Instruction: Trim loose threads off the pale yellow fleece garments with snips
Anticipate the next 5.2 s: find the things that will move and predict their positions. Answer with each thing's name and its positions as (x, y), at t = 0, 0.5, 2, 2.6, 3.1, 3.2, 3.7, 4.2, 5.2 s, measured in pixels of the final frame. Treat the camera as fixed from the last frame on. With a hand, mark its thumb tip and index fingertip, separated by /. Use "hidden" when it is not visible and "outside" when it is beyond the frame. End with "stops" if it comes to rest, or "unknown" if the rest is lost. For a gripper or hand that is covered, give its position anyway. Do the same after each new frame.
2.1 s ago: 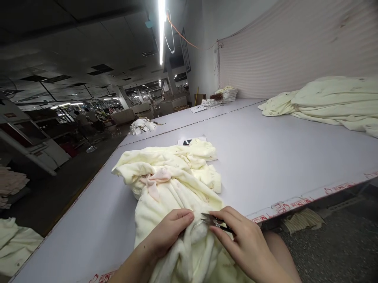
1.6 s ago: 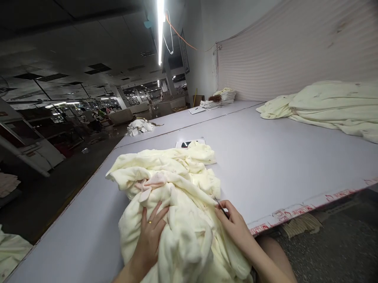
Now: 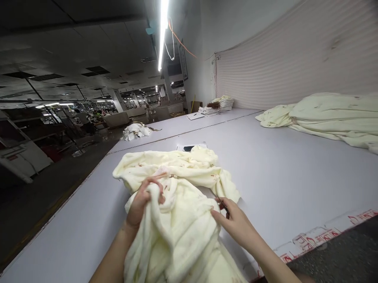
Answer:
black thread snips: (220, 202) (216, 211) (268, 201) (225, 228) (211, 233) (212, 234) (206, 239) (208, 230) (246, 212)
left hand: (160, 191)/(168, 182) (195, 213)/(195, 209) (194, 214)/(198, 210) (183, 227)/(188, 233) (178, 236)/(184, 246) (178, 237)/(184, 244) (178, 238)/(185, 249) (179, 237)/(185, 248) (171, 209)/(172, 216)
right hand: (215, 209)/(215, 204) (214, 210)/(214, 211) (255, 190)/(252, 200) (215, 226)/(215, 232) (207, 235)/(199, 230) (206, 236)/(199, 230) (204, 240)/(197, 234) (201, 235)/(195, 226) (236, 210)/(232, 212)

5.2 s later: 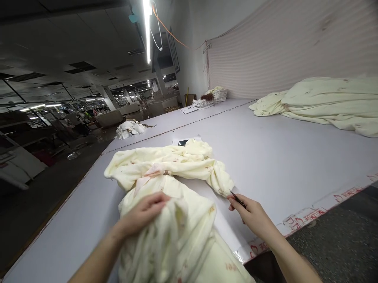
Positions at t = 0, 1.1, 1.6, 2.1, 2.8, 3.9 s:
pale yellow fleece garment bundle with pink tie: (168, 200) (164, 202) (165, 202) (164, 202) (163, 205) (167, 214)
black thread snips: (238, 200) (191, 210) (200, 202) (191, 212) (218, 206) (209, 208)
left hand: (164, 204)/(165, 211) (179, 207)/(178, 204) (176, 209)/(180, 213) (177, 206)/(183, 212) (157, 191)/(165, 189) (132, 196)/(137, 198)
right hand: (229, 199)/(225, 202) (191, 209)/(186, 207) (197, 203)/(196, 204) (192, 212)/(188, 207) (211, 203)/(211, 207) (202, 210)/(206, 216)

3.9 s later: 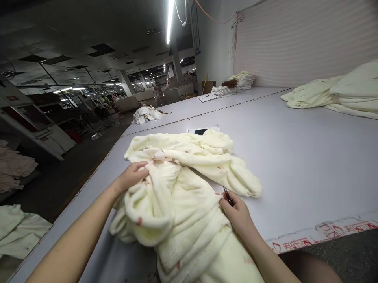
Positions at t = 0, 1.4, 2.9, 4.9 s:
pale yellow fleece garment bundle with pink tie: (186, 197) (180, 192) stops
black thread snips: (229, 197) (212, 198) (208, 201) hidden
left hand: (153, 175)/(157, 177) (186, 205)/(191, 203) (192, 211)/(195, 210) (194, 208)/(197, 213)
right hand: (220, 198)/(225, 205) (209, 200)/(207, 201) (204, 204)/(203, 200) (331, 222)/(321, 213)

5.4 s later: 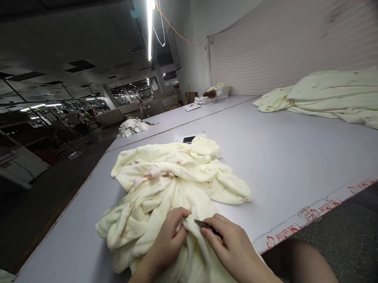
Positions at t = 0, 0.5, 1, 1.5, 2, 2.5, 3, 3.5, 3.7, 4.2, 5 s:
pale yellow fleece garment bundle with pink tie: (174, 203) (174, 203) (174, 203) (175, 203) (175, 203) (176, 204) (177, 199) (178, 186) (182, 178) (187, 184) (187, 186)
black thread snips: (208, 228) (208, 213) (208, 221) (208, 220) (213, 223) (228, 205) (219, 189) (226, 176) (228, 170) (250, 242) (244, 227)
left hand: (187, 224)/(193, 224) (183, 219)/(188, 220) (187, 217)/(191, 218) (187, 218)/(192, 220) (186, 225)/(198, 219) (167, 191)/(171, 189) (155, 212)/(160, 206) (182, 187)/(185, 184) (185, 169)/(184, 166) (191, 216)/(190, 209) (220, 257)/(210, 235)
right hand: (208, 228)/(203, 232) (204, 213)/(206, 216) (206, 223)/(200, 220) (203, 219)/(200, 222) (209, 226)/(205, 218) (220, 208)/(223, 211) (216, 187)/(211, 186) unknown

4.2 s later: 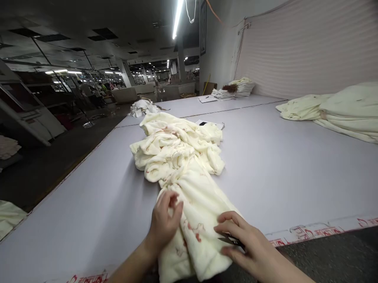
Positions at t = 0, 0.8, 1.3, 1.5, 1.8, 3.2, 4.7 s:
black thread snips: (232, 240) (229, 226) (223, 215) (219, 222) (216, 219) (194, 264) (201, 220)
left hand: (181, 203)/(181, 197) (199, 245)/(194, 224) (194, 215)/(204, 210) (193, 214)/(202, 207) (194, 213)/(203, 207) (181, 184)/(182, 178) (176, 217)/(186, 208)
right hand: (227, 245)/(216, 233) (223, 235)/(220, 215) (223, 217)/(220, 215) (219, 225)/(212, 216) (214, 219)/(208, 215) (199, 264)/(191, 251) (200, 223)/(195, 219)

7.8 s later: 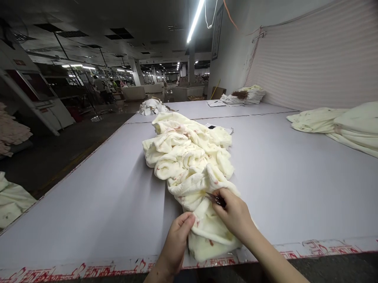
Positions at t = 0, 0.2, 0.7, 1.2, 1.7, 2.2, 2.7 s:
black thread snips: (217, 200) (218, 215) (222, 211) (239, 218) (221, 229) (222, 227) (222, 219)
left hand: (196, 215)/(204, 219) (194, 212)/(202, 212) (199, 208)/(207, 208) (210, 181)/(212, 182) (194, 206)/(192, 204) (200, 229)/(198, 216) (200, 210)/(207, 208)
right hand: (218, 203)/(215, 202) (215, 217)/(210, 210) (220, 208)/(215, 210) (245, 219)/(236, 220) (214, 230)/(210, 234) (226, 229)/(217, 220) (223, 221)/(217, 213)

